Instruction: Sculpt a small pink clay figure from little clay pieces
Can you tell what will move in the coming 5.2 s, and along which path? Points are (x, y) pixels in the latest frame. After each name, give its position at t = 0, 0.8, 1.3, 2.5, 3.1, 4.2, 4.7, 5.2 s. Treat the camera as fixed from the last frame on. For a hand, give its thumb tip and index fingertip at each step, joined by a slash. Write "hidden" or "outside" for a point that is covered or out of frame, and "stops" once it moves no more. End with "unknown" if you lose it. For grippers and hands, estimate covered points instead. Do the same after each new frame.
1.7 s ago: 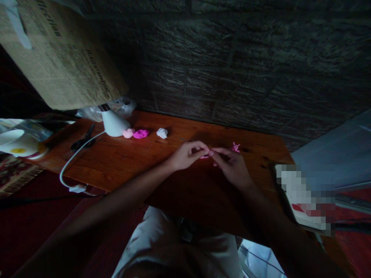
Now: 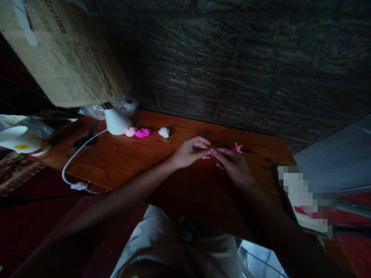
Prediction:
tiny pink clay strip: (206, 158) (206, 158) (206, 158) (206, 158) (208, 156) (208, 146) (209, 146) (211, 149)
left hand: (212, 153)/(210, 146) (213, 153)/(212, 151) (212, 152)/(210, 153) (212, 151)/(211, 153) (207, 157)/(208, 159) (211, 151)/(209, 147) (211, 152)/(210, 145) (213, 153)/(210, 150)
right hand: (212, 150)/(209, 152) (214, 150)/(211, 156) (210, 155)/(208, 153) (211, 152)/(212, 145) (215, 152)/(215, 146) stops

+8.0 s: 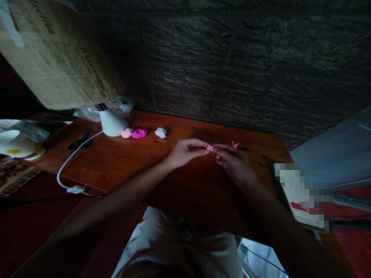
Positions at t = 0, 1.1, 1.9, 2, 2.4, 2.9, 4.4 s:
right hand: (213, 150)/(214, 147) (212, 151)/(211, 147) (211, 150)/(210, 148) (211, 150)/(209, 148) (210, 151)/(209, 150) (209, 150)/(209, 149) (210, 151)/(206, 150)

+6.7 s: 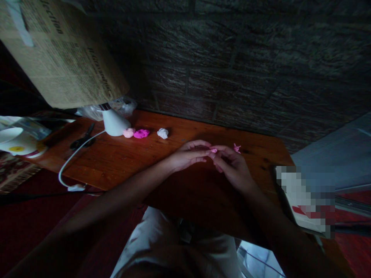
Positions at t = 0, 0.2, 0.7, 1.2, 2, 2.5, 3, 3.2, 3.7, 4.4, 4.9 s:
small pink clay piece: (213, 151) (213, 151) (212, 154) (212, 154) (211, 151) (212, 151) (212, 151) (212, 151) (215, 151) (243, 148) (219, 157)
left hand: (211, 154)/(210, 147) (210, 152)/(211, 146) (209, 155)/(213, 147) (210, 156)/(213, 147) (208, 152)/(211, 146) (210, 151)/(209, 150) (210, 150)/(211, 150) (210, 149)/(212, 151) (212, 154)/(214, 152) (209, 149)/(209, 148) (216, 155)/(217, 162)
right hand: (210, 155)/(209, 151) (210, 155)/(209, 151) (210, 158)/(209, 153) (209, 159)/(209, 154) (209, 158)/(207, 153) (211, 156)/(209, 150) (215, 153)/(211, 149) (214, 153)/(211, 150) (214, 155)/(213, 152) (244, 150)/(244, 147) (222, 160)/(219, 155)

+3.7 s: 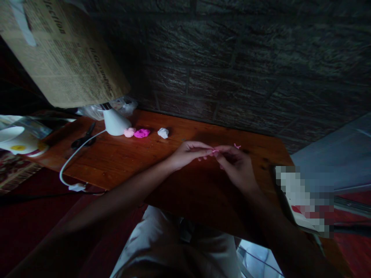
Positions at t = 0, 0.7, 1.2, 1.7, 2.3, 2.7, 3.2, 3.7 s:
small pink clay piece: (215, 151) (243, 148) (219, 156) (218, 156) (218, 154) (219, 154) (240, 152) (240, 152)
left hand: (212, 154)/(215, 151) (209, 148)/(210, 148) (216, 155)/(217, 162) (216, 157)/(214, 162) (217, 157)/(216, 161) (217, 156)/(217, 161) (215, 159)/(216, 159) (217, 161)/(217, 152)
right hand: (214, 154)/(213, 152) (244, 149)/(244, 147) (222, 159)/(219, 154) (219, 161)/(216, 156) (219, 158)/(217, 155) (222, 157)/(220, 152) (240, 155)/(237, 153) (238, 157)/(233, 154)

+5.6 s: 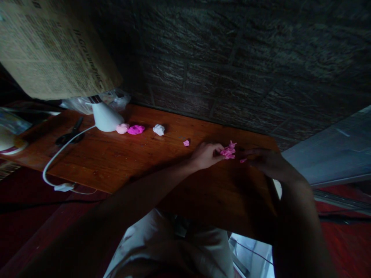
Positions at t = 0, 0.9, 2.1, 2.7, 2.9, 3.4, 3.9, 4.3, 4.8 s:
small pink clay piece: (243, 161) (235, 150) (233, 153) (226, 167) (226, 168) (237, 155) (246, 143) (244, 141) (241, 143)
left hand: (226, 157)/(227, 155) (226, 156)/(227, 155) (227, 157)/(225, 155) (225, 155)/(225, 154) (223, 154)/(224, 152) (224, 157)/(225, 151) (228, 156)/(229, 150) (227, 158)/(232, 146) (226, 157)/(230, 146)
right hand: (246, 161)/(239, 158) (235, 153)/(232, 150) (232, 154)/(230, 153) (233, 159)/(229, 157) (229, 170)/(223, 167) (233, 161)/(230, 159) (245, 145)/(245, 140) (243, 144)/(244, 140) (240, 148)/(239, 142)

